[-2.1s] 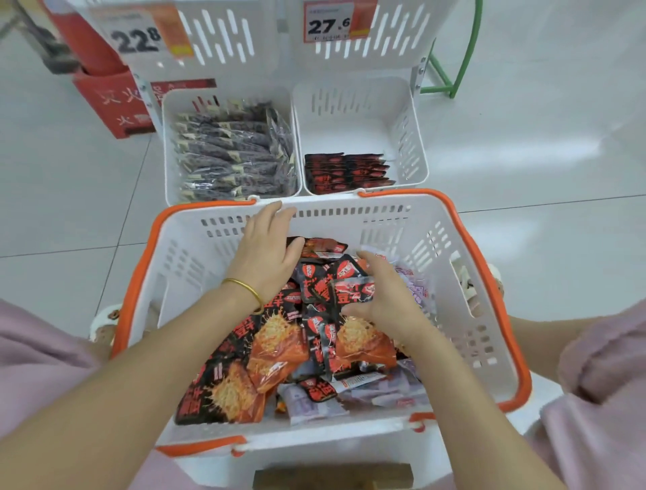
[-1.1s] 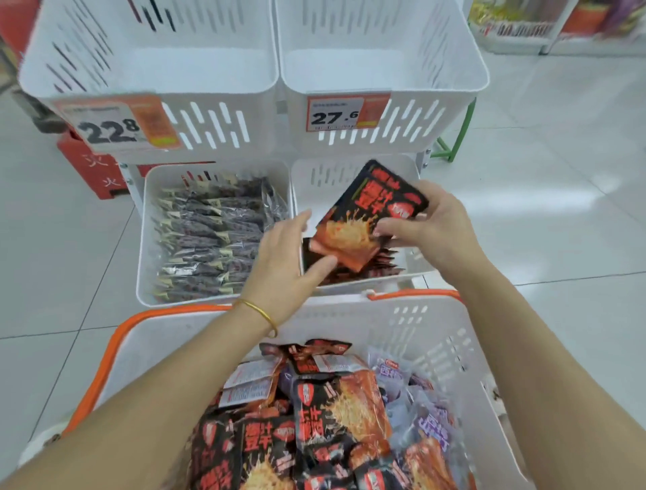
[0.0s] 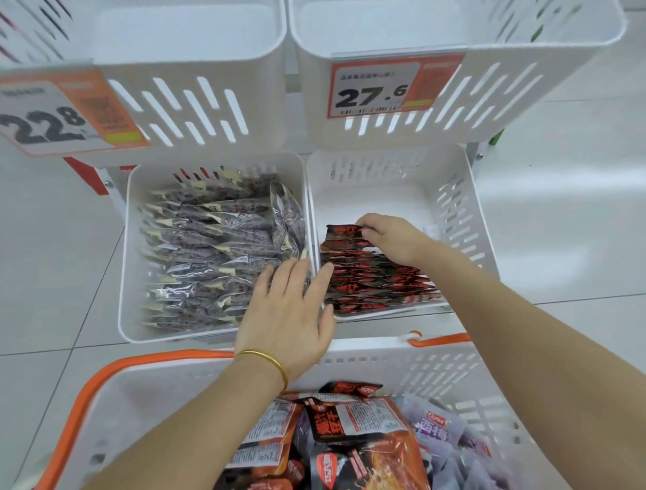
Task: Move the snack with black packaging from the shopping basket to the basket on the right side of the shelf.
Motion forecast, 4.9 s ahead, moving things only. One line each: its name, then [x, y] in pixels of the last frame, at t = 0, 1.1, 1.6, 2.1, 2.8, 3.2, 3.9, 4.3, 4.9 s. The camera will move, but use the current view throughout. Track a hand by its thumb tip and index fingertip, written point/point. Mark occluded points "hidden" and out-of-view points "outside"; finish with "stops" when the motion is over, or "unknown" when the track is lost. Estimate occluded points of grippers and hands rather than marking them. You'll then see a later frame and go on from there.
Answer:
black and orange snack packet: [368, 465] [368, 465] [386, 463] [293, 425] [249, 424] [302, 441] [407, 364] [435, 222] [396, 243]
black and orange snack packet: hidden hidden hidden hidden [353, 432] [388, 477] [427, 392] [438, 219] [398, 241]
left hand: [324, 304]/[316, 274] [360, 367]/[333, 304] [292, 483]/[280, 417] [282, 458]/[276, 442] [234, 436]/[221, 430] [314, 452]/[295, 420] [407, 377]/[363, 265] [370, 302]/[351, 266] [360, 301]/[347, 273]
right hand: [363, 229]/[355, 227] outside/[419, 451] outside/[452, 430] [368, 461]/[352, 472] [408, 410]/[398, 411] [426, 443]/[420, 460] [423, 361]/[420, 337] [436, 222]/[429, 205] [414, 238]/[390, 229]

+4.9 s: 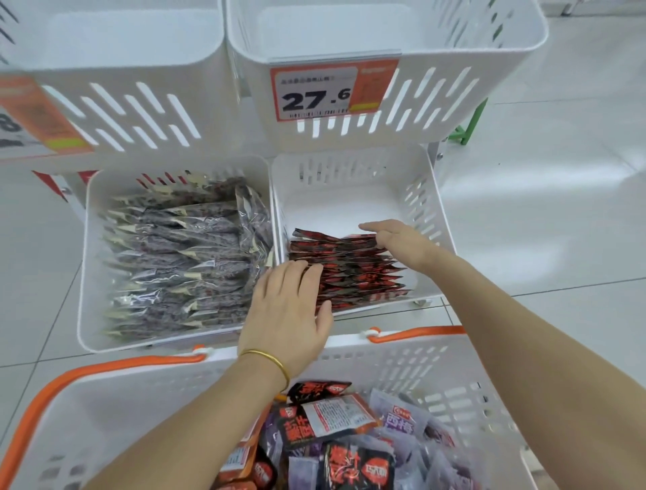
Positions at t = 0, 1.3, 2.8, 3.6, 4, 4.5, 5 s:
black and orange snack packet: [361, 242] [371, 308] hidden hidden hidden hidden hidden
black and orange snack packet: [361, 240] [371, 308] hidden hidden hidden hidden hidden
black and orange snack packets: [357, 466] outside [310, 227] stops
black and orange snack packet: [325, 419] [325, 419] [325, 419] [325, 419] [314, 416] outside outside
left hand: [322, 301]/[311, 274] [261, 447]/[250, 379] [305, 300]/[294, 275] [297, 294]/[287, 264] [238, 392]/[232, 338] outside/[338, 450] outside
right hand: [379, 237]/[357, 229] outside [318, 231]/[307, 221] [377, 342]/[342, 304] [322, 431]/[316, 404] outside/[360, 489] outside

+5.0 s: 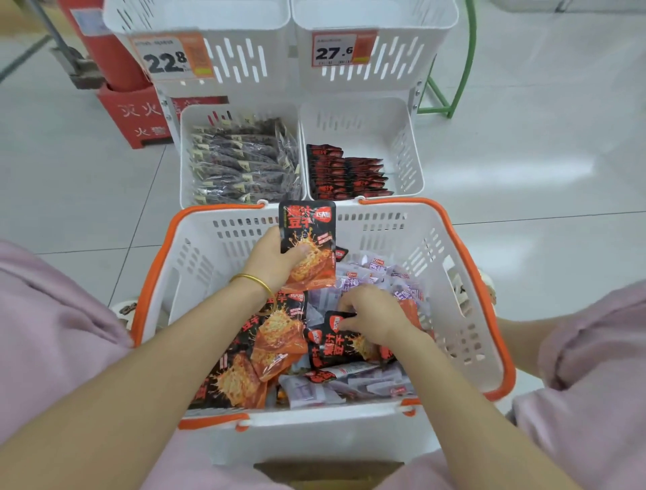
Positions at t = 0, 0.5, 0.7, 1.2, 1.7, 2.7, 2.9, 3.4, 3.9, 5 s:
black and orange snack packet: [308, 245] [320, 241] [324, 234] [343, 206] [371, 134] [362, 152] [362, 152] [362, 152] [362, 152] hidden
black and orange snack packet: [389, 328] [353, 248] [347, 244] [346, 204] [370, 130] [362, 152] [362, 152] [362, 152] [362, 152] hidden
black and orange snack packets: hidden hidden hidden [417, 338] [417, 338] [417, 338] [417, 338] [420, 349] [387, 259] [349, 111]
left hand: [308, 239]/[299, 240] [315, 212]/[308, 215] [326, 201]/[322, 220] [348, 215]/[333, 186] [339, 183]/[334, 178] [337, 178]/[326, 166] [348, 197]/[342, 181] [349, 243]/[347, 224] [371, 212]/[371, 223] [322, 179]/[315, 169]
right hand: [337, 321]/[352, 317] [362, 225]/[364, 232] [358, 216]/[364, 226] [349, 193]/[344, 174] [376, 129]/[375, 121] [409, 232]/[392, 212] [426, 284]/[394, 273] [417, 356]/[406, 322] [394, 242]/[394, 228] [364, 111]/[359, 104]

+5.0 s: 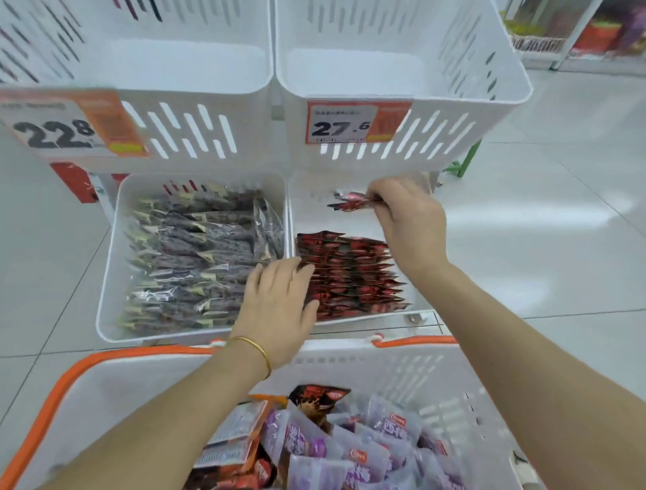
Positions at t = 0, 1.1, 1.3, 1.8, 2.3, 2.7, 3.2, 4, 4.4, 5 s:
black and orange snack packets: [357, 202] [318, 230] stops
black and orange snack packet: [318, 400] [318, 400] [318, 400] [311, 399] [307, 405] [306, 471] [281, 461] [347, 455] [422, 241] [358, 232]
black and orange snack packet: outside outside outside outside outside outside outside [364, 471] [426, 245] [358, 232]
left hand: [314, 299]/[304, 273] [304, 304]/[288, 276] [270, 362]/[262, 320] [225, 424]/[229, 375] [264, 439]/[263, 382] [299, 467]/[299, 443] [268, 453]/[271, 441] outside/[314, 359] [345, 298]/[320, 241] [337, 306]/[327, 291]
right hand: [380, 204]/[373, 195] [382, 416]/[353, 386] [357, 476]/[322, 445] [324, 405]/[319, 377] [336, 391]/[331, 388] outside outside [388, 458]/[406, 361] [423, 254]/[433, 230] [368, 225]/[355, 223]

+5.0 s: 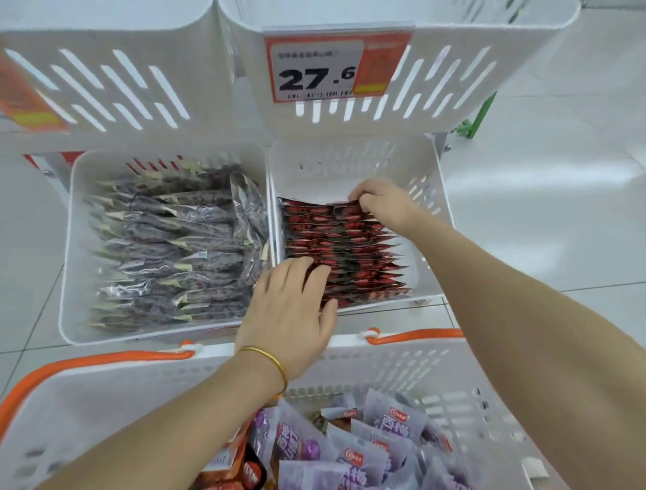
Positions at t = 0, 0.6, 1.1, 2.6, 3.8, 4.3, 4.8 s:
black and orange snack packet: [353, 209] [363, 218] [363, 218] [363, 218] hidden hidden hidden
black and orange snack packet: [353, 209] [363, 218] [363, 218] [363, 218] hidden hidden hidden
black and orange snack packets: outside outside outside outside [304, 191] [302, 192] [298, 197]
left hand: [327, 300]/[317, 280] [322, 291]/[310, 261] [152, 449]/[162, 386] outside [281, 294]/[279, 260] [277, 291]/[280, 252] [278, 293]/[280, 251]
right hand: [364, 201]/[350, 199] [415, 324]/[394, 260] outside/[243, 484] outside [317, 189]/[306, 179] [316, 189]/[308, 183] [280, 206]/[284, 184]

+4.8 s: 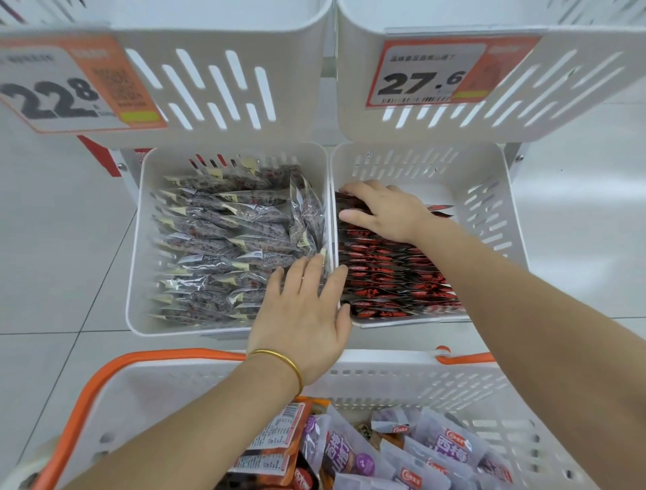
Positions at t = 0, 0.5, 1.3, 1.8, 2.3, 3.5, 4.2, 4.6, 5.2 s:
black and orange snack packets: [273, 436] [273, 436] [269, 439] [269, 432] [354, 455] [409, 202] [419, 214] stops
black and orange snack packets: hidden hidden [267, 469] [267, 469] [267, 469] [267, 469] [267, 469] [259, 468] [304, 461]
left hand: [347, 303]/[342, 258] [340, 298]/[333, 258] [197, 379]/[196, 324] [169, 399]/[157, 339] outside/[323, 360] [377, 292]/[366, 259] [247, 387]/[247, 324] [202, 443]/[191, 356] [187, 426]/[161, 353]
right hand: [340, 210]/[341, 188] [379, 227]/[385, 186] [277, 470]/[276, 408] [318, 428]/[305, 405] [412, 460]/[435, 373] [417, 202]/[404, 193] [355, 474]/[323, 433] [268, 487]/[280, 433] [338, 466]/outside

